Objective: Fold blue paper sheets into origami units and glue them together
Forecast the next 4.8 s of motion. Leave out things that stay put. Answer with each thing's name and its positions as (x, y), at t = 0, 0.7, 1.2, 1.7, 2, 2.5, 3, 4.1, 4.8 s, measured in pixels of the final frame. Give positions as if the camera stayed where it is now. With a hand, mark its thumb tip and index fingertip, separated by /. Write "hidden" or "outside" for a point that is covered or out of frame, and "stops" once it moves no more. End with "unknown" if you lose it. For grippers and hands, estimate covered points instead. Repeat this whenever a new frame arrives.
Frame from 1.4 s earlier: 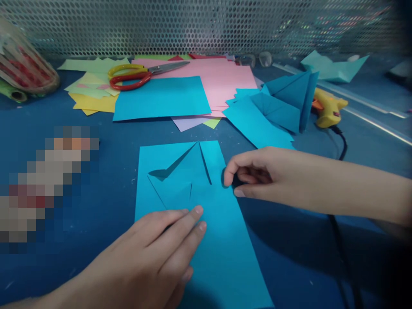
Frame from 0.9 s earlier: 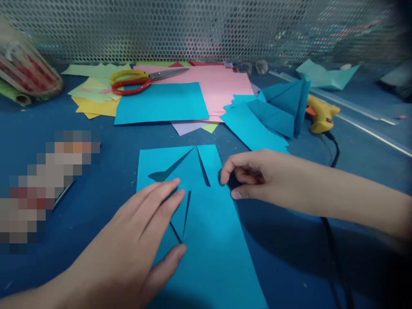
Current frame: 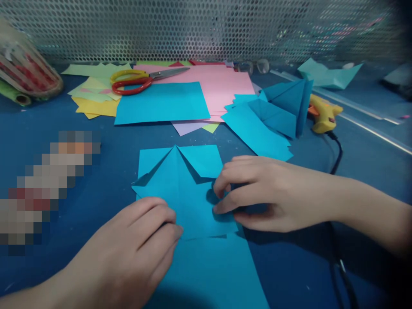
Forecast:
left hand: (181, 234)/(182, 240) (168, 251)/(200, 230) (181, 263)/(196, 238) (179, 261)/(198, 236) (179, 263)/(194, 238) (182, 268)/(195, 252) (191, 269)/(207, 240) (167, 268)/(214, 234) (188, 274)/(217, 245)
right hand: (230, 209)/(220, 217) (211, 204)/(225, 213) (212, 196)/(225, 210) (211, 195)/(223, 207) (213, 192)/(226, 203) (212, 191)/(223, 201) (214, 193)/(225, 192) (220, 190)/(229, 185) (212, 201)/(206, 210)

